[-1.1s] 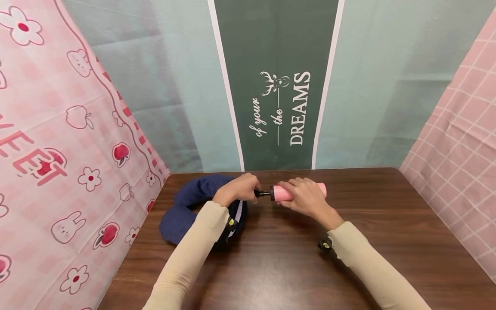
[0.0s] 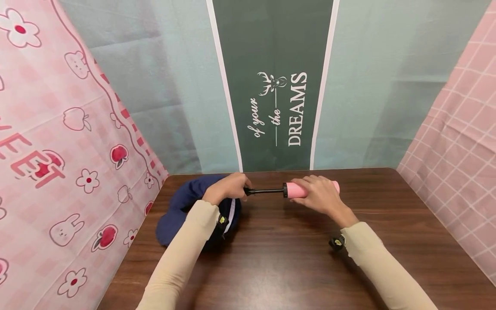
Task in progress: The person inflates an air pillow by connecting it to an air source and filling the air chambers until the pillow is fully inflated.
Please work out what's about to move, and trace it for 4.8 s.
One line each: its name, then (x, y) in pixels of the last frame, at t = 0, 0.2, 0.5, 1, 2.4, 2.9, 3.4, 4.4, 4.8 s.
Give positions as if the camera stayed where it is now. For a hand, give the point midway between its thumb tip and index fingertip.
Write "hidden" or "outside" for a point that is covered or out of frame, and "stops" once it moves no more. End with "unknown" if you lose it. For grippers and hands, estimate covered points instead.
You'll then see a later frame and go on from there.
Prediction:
pink hand air pump with black nozzle: (297, 190) (302, 190) (288, 193) (279, 194) (286, 195) (286, 195) (302, 191) (283, 194) (288, 192)
left hand: (254, 196) (252, 196) (259, 200) (264, 201) (266, 202) (268, 201) (258, 197) (266, 200) (261, 197)
right hand: (298, 193) (302, 192) (289, 195) (279, 196) (286, 197) (287, 196) (302, 194) (284, 196) (290, 195)

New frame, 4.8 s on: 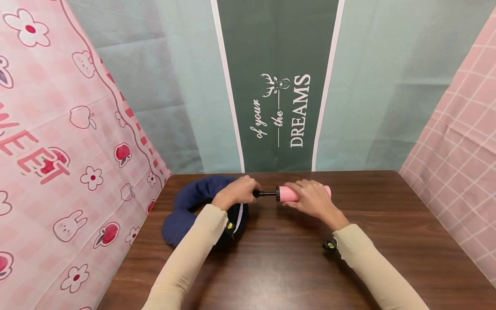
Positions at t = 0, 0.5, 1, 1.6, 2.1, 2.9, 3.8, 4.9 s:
pink hand air pump with black nozzle: (289, 194) (298, 192) (283, 195) (291, 193) (300, 192) (285, 197) (291, 195) (300, 194)

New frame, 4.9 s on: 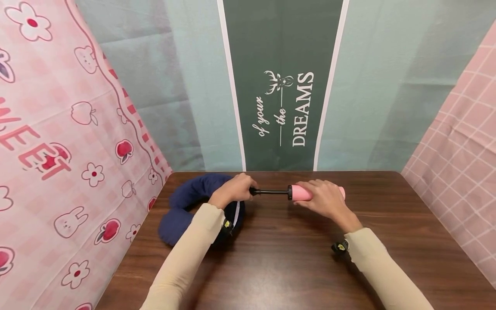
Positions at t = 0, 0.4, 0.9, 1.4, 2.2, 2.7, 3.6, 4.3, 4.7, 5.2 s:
pink hand air pump with black nozzle: (302, 193) (292, 194) (285, 195) (298, 193) (290, 198) (294, 195) (291, 195) (296, 193) (305, 191) (288, 194)
left hand: (261, 195) (266, 198) (270, 199) (264, 195) (273, 202) (271, 197) (271, 200) (267, 195) (260, 196) (271, 200)
right hand: (302, 195) (294, 197) (286, 197) (299, 196) (290, 200) (295, 198) (292, 197) (298, 195) (304, 194) (289, 196)

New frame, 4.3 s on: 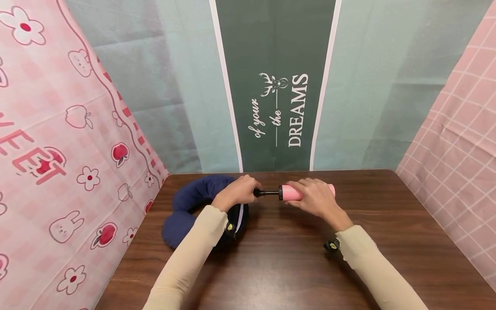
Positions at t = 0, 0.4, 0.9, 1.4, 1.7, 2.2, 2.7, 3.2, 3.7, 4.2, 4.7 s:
navy blue inflatable neck pillow: (195, 195) (188, 197) (197, 196) (195, 197) (188, 197) (195, 196) (198, 197) (189, 197) (190, 197) (192, 197) (185, 199)
pink hand air pump with black nozzle: (292, 193) (301, 191) (285, 194) (291, 193) (304, 190) (287, 195) (285, 193) (298, 190) (278, 195) (278, 192) (297, 189)
left hand: (264, 196) (256, 197) (268, 201) (264, 196) (255, 194) (265, 201) (265, 199) (256, 198) (257, 204) (258, 200) (251, 198)
right hand: (294, 195) (300, 194) (286, 197) (292, 195) (304, 193) (288, 196) (285, 195) (298, 193) (278, 197) (279, 194) (295, 192)

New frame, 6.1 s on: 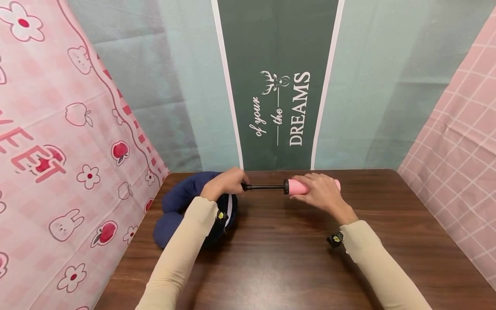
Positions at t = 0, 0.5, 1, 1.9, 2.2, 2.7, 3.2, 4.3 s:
navy blue inflatable neck pillow: (188, 195) (197, 195) (198, 195) (204, 196) (205, 197) (207, 198) (210, 199) (212, 200)
pink hand air pump with black nozzle: (299, 187) (281, 191) (281, 190) (296, 191) (296, 192) (298, 194) (300, 194) (302, 193)
left hand: (253, 192) (262, 198) (265, 197) (274, 198) (274, 192) (266, 192) (265, 193) (253, 194)
right hand: (297, 190) (281, 193) (281, 192) (279, 193) (279, 193) (282, 193) (285, 193) (286, 193)

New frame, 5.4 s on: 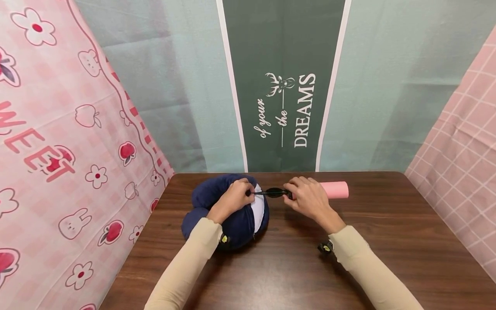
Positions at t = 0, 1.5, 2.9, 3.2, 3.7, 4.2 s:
pink hand air pump with black nozzle: (308, 191) (307, 188) (320, 177) (327, 175) (342, 178) (355, 181)
right hand: (291, 191) (293, 187) (321, 169) (331, 165) (347, 168) (362, 174)

